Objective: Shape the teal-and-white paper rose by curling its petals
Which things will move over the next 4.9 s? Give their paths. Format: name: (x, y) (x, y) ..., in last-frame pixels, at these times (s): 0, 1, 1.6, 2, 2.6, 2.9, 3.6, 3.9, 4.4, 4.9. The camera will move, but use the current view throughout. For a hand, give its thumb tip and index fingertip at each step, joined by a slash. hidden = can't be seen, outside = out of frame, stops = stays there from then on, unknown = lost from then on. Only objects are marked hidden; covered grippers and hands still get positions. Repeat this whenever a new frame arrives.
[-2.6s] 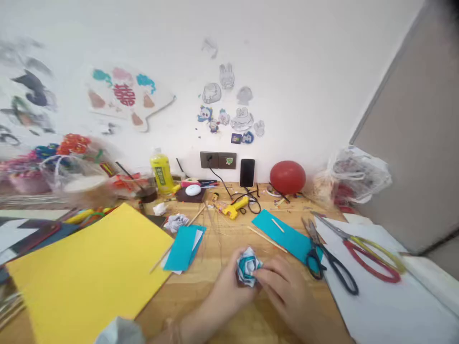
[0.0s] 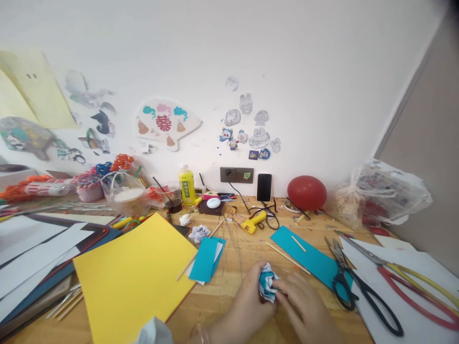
short wooden curling stick: hidden hidden hidden hidden (304, 275) (293, 284) (294, 286) (291, 291) stops
left hand: (275, 302)/(272, 271) (273, 303)/(272, 273) (270, 303)/(270, 270) (273, 299)/(272, 269) (286, 310)/(273, 270) (286, 302)/(277, 267) (286, 314)/(278, 271) (288, 320)/(281, 279) (289, 319)/(281, 281) (289, 315)/(281, 281)
right hand: (281, 294)/(273, 293) (286, 298)/(270, 294) (278, 297)/(269, 298) (281, 293)/(270, 296) (307, 277)/(300, 277) (293, 283)/(287, 286) (290, 286)/(282, 283) (288, 290)/(280, 293) (283, 293)/(283, 300) (286, 299)/(281, 300)

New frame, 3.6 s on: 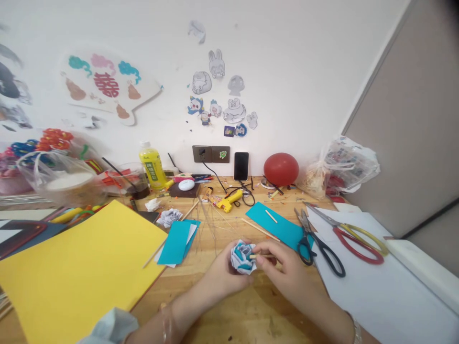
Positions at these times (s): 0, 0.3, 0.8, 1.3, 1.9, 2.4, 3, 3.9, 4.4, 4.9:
teal-and-white paper rose: (243, 258) (243, 262) (243, 261) (244, 263) (245, 266) stops
short wooden curling stick: (263, 256) (260, 261) (259, 262) (259, 261) hidden hidden (280, 269) (257, 268) (258, 266) (255, 270)
left hand: (255, 281)/(250, 244) (256, 285)/(252, 251) (258, 284)/(252, 253) (258, 281)/(252, 252) (251, 290)/(255, 259) (250, 303)/(256, 268) (252, 300)/(255, 258) (252, 290)/(254, 256) stops
right hand: (260, 257)/(252, 255) (257, 260)/(250, 264) (253, 264)/(252, 270) (255, 268)/(250, 270) (256, 266)/(255, 277) (260, 278)/(251, 281) (281, 269)/(272, 267) (252, 268)/(254, 276) (254, 267)/(252, 271) (253, 268)/(252, 279)

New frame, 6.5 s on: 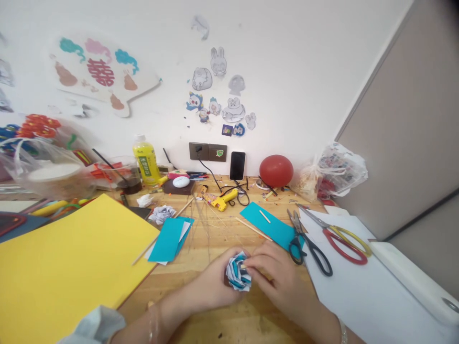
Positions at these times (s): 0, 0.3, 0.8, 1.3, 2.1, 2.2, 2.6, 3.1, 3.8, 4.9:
right hand: (250, 267)/(244, 270) (245, 275)/(243, 272) (243, 273)/(244, 275) (247, 270)/(248, 276) (249, 270)/(248, 275) (248, 272)/(248, 279) (246, 267)/(247, 277) (249, 268)/(242, 276) (250, 271)/(246, 275) (244, 272)/(246, 273)

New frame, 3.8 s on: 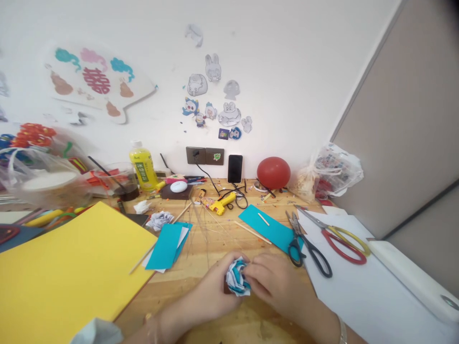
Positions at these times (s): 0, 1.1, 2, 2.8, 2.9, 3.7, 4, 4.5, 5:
teal-and-white paper rose: (238, 277) (236, 279) (235, 260) (234, 260) (235, 261) (234, 262) (234, 259) (230, 256) (233, 260)
short wooden curling stick: hidden hidden (256, 267) (250, 269) (250, 269) (242, 270) (248, 268) (247, 267) (243, 271)
left hand: (239, 296)/(249, 266) (237, 296)/(249, 268) (243, 277)/(239, 248) (238, 274)/(235, 246) (237, 275)/(235, 247) (235, 276)/(235, 247) (236, 274)/(234, 246) (246, 272)/(236, 244) (248, 275)/(240, 249)
right hand: (249, 275)/(245, 280) (243, 276)/(245, 277) (253, 267)/(248, 271) (243, 267)/(236, 271) (244, 266)/(237, 273) (242, 268)/(239, 274) (257, 271)/(246, 265) (247, 266)/(241, 270) (244, 269)/(240, 275)

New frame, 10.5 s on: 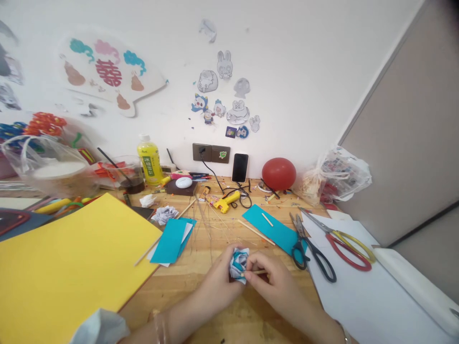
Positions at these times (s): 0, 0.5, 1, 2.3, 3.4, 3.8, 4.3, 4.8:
short wooden curling stick: (255, 272) (254, 270) (253, 270) (250, 270) (251, 269) (250, 272) (260, 263) (253, 274)
left hand: (242, 281)/(247, 253) (243, 276)/(245, 250) (241, 275)/(244, 249) (240, 275)/(244, 248) (241, 274)/(243, 247) (241, 277)/(244, 248) (247, 277)/(244, 249) (254, 283)/(244, 248)
right hand: (248, 273)/(247, 278) (247, 268)/(246, 273) (247, 271)/(245, 277) (246, 270)/(244, 277) (248, 270)/(242, 275) (247, 270)/(242, 279) (262, 263)/(254, 262) (254, 275)/(250, 281)

